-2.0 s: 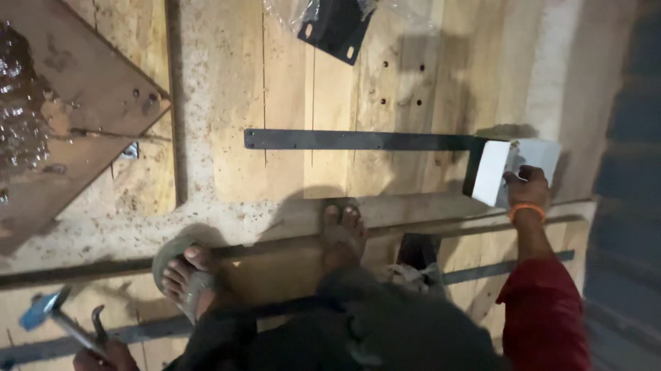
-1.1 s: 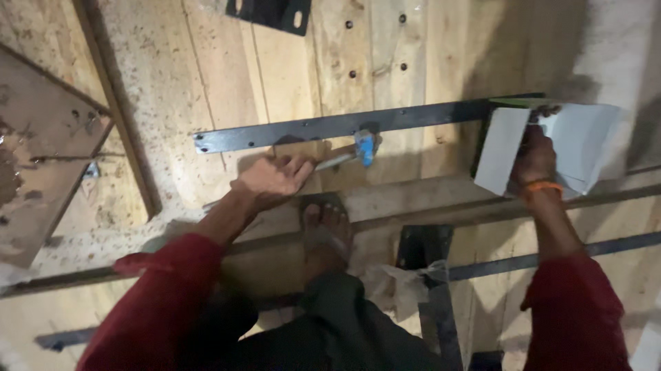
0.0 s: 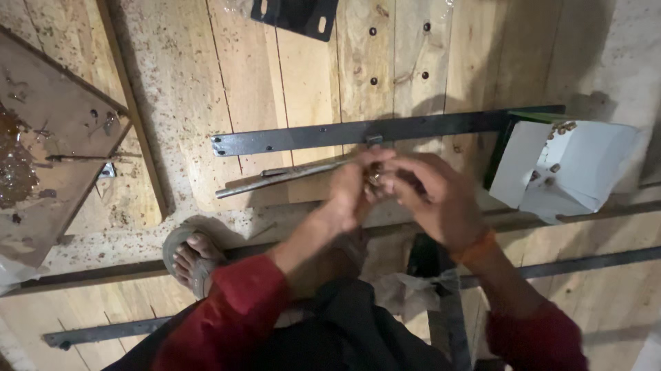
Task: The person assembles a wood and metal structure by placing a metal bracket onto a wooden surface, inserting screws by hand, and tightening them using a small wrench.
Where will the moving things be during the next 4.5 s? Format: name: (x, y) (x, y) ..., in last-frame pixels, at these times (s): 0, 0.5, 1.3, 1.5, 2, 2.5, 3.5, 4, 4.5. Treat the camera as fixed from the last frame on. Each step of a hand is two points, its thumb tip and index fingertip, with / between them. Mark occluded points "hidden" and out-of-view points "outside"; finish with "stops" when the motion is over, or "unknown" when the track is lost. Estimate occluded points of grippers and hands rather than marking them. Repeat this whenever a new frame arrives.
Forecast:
blue-headed hammer: (308, 172) (308, 172) (308, 172) (308, 172) (300, 176) (377, 199) (451, 158) (430, 138) (432, 131)
left hand: (375, 152)/(388, 154) (347, 147)/(361, 150) (336, 172)/(344, 175) (335, 173)/(338, 173) (302, 176)/(302, 168) (365, 204)/(368, 183) (338, 178)/(343, 171) (359, 185)/(360, 182) (361, 191)/(357, 183)
right hand: (387, 191)/(391, 162) (368, 174)/(374, 156) (428, 84)/(429, 75) (421, 84)/(421, 76) (421, 101)/(428, 93) (392, 167)/(371, 169) (445, 178)/(445, 220) (436, 164)/(434, 152) (432, 154)/(427, 145)

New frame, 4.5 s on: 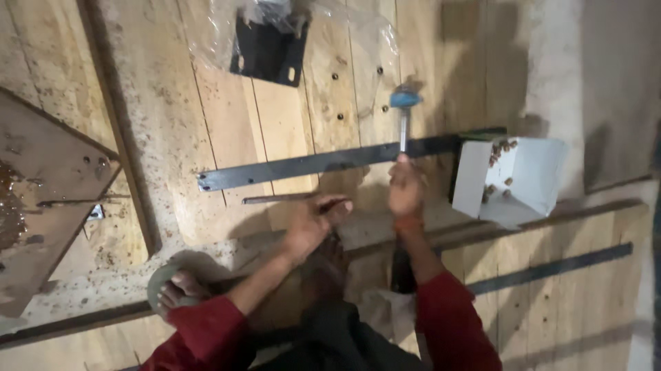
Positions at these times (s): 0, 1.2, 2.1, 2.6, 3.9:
blue-headed hammer: (404, 149) (411, 176) (412, 178) (415, 177) (463, 169)
left hand: (346, 206)/(342, 201) (329, 169)/(327, 166) (347, 128)/(342, 125) (359, 128)/(352, 121) (300, 159)/(301, 160)
right hand: (406, 170)/(402, 162) (412, 179)/(395, 197) (413, 180)/(398, 195) (409, 182)/(400, 191) (419, 191)/(410, 185)

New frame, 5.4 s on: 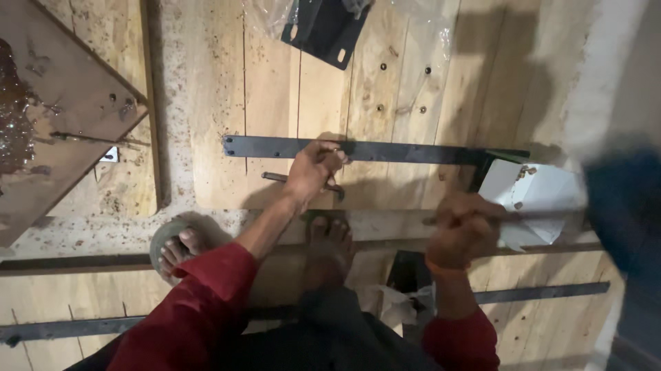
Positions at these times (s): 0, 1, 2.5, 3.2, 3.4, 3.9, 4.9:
blue-headed hammer: (553, 215) (402, 181) (405, 116) (461, 110) (527, 181) (485, 160) (457, 147)
left hand: (342, 151)/(340, 148) (392, 64)/(389, 50) (350, 156)/(349, 158) (349, 169)/(355, 169) (356, 166)/(358, 178) (358, 179)/(356, 174) (352, 165)/(355, 165)
right hand: (455, 205)/(440, 207) (399, 204)/(389, 206) (405, 135)/(402, 138) (427, 146)/(424, 151) (440, 162)/(435, 156) (420, 155)/(416, 153) (432, 159)/(421, 160)

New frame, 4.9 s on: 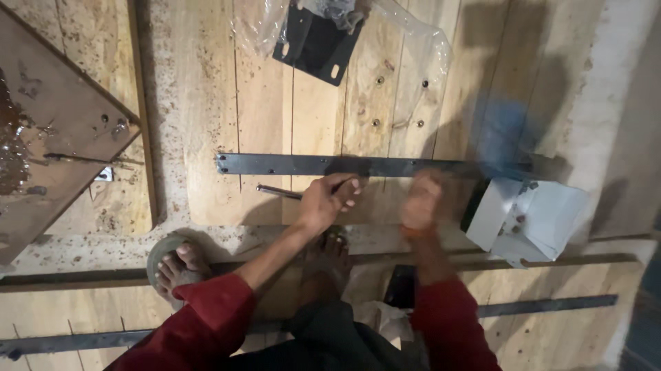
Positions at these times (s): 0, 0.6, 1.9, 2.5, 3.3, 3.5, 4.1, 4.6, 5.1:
blue-headed hammer: (465, 165) (454, 175) (455, 172) (451, 134) (616, 252) (442, 141) (463, 150) (447, 140) (521, 102)
left hand: (355, 183)/(359, 182) (408, 112)/(403, 103) (423, 86)/(448, 60) (270, 251)/(273, 241) (256, 262)/(259, 253) (261, 263)/(266, 251) (257, 264)/(259, 255) (259, 258)/(259, 249) (259, 251)/(261, 243)
right hand: (438, 177)/(427, 177) (442, 194)/(431, 202) (450, 189)/(435, 198) (452, 161)/(441, 163) (518, 221)/(504, 205) (444, 171)/(438, 173) (458, 180)/(442, 187) (446, 173)/(441, 163) (494, 135)/(502, 129)

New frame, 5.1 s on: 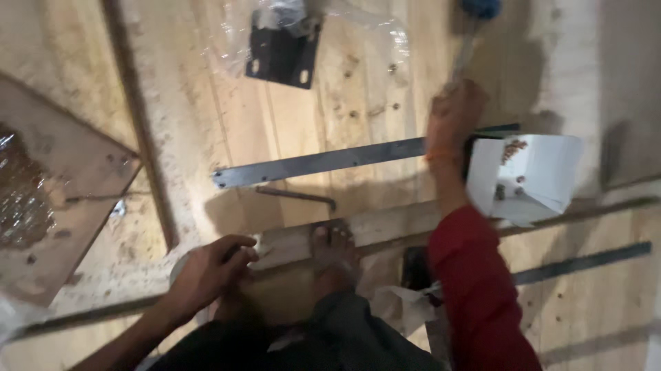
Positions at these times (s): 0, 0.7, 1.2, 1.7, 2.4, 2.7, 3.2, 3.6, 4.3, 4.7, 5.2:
L-shaped hex wrench: (296, 195) (299, 196) (302, 200) (373, 171) (368, 114) (368, 112) (384, 127) (364, 138) (350, 135) (344, 132) (312, 123)
small brass threaded insert: (353, 113) (353, 113) (353, 113) (353, 113) (340, 114) (342, 111) (351, 114) (352, 113) (336, 114) (340, 110) hidden
left hand: (247, 252)/(249, 246) (282, 207)/(290, 189) (265, 216)/(268, 202) (311, 266)/(318, 256) (261, 262)/(263, 249) (261, 263)/(264, 250) (261, 262)/(266, 250) (265, 266)/(270, 252) (239, 278)/(239, 268) (223, 276)/(226, 262) (230, 260)/(231, 248)
right hand: (441, 97)/(447, 90) (477, 173)/(480, 162) (356, 216)/(355, 208) (356, 173)/(356, 152) (352, 120)/(346, 105) (355, 119)/(349, 107) (383, 139)/(394, 136) (351, 165)/(358, 156) (335, 181)/(326, 183) (309, 176)/(306, 175) (261, 138)/(264, 129)

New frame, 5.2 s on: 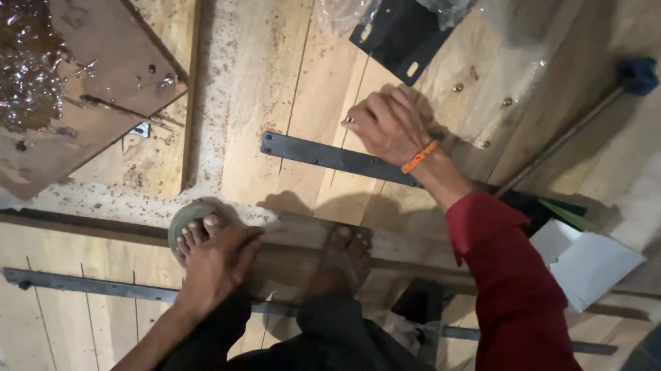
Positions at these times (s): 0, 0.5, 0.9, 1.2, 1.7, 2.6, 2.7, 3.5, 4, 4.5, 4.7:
L-shaped hex wrench: (398, 127) hidden hidden hidden hidden hidden hidden (463, 88) (459, 83) (473, 127) (460, 143)
plastic-wrapped black metal leg with bracket plate: (408, 34) (420, 4) outside outside outside outside outside outside stops
left hand: (255, 244)/(259, 228) (385, 74)/outside outside outside outside outside outside (275, 69)/(288, 38) (259, 240)/(292, 212) (275, 250)/(286, 229) (270, 266)/(286, 250)
right hand: (346, 127)/(355, 120) (362, 91)/(359, 89) (362, 81)/(362, 49) (364, 86)/(363, 79) (366, 99)/(366, 97) (376, 98)/(359, 84) (375, 101)/(358, 89) (454, 57)/(466, 33) (466, 101)/(480, 48) (456, 135)/(494, 134) (460, 157)/(479, 160)

